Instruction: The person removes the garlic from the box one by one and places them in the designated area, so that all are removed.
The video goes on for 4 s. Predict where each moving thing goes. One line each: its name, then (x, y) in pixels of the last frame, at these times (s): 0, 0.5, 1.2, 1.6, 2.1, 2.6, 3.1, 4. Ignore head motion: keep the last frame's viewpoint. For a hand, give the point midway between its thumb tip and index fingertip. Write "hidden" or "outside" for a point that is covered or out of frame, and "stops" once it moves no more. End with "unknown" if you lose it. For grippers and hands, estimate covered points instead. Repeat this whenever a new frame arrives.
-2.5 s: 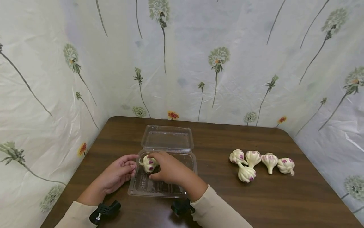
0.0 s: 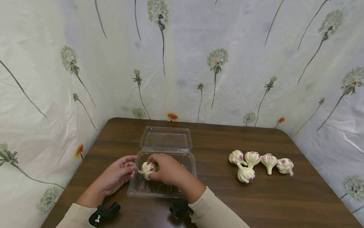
white garlic bulb with purple streaks: (149, 170) (149, 169) (153, 165) (159, 163) (167, 162) (177, 161) (185, 162) (206, 162)
right hand: (156, 167) (156, 166) (161, 161) (167, 160) (175, 159) (186, 158) (194, 159) (214, 160)

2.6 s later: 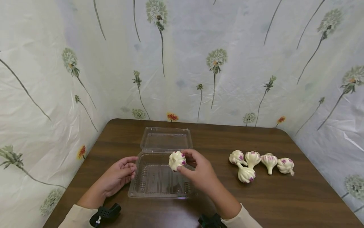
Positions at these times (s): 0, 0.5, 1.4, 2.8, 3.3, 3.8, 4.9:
white garlic bulb with purple streaks: (177, 161) (185, 162) (206, 162) (240, 162) (256, 165) (265, 170) (265, 174)
right hand: (186, 158) (194, 159) (214, 160) (248, 159) (263, 162) (272, 166) (271, 169)

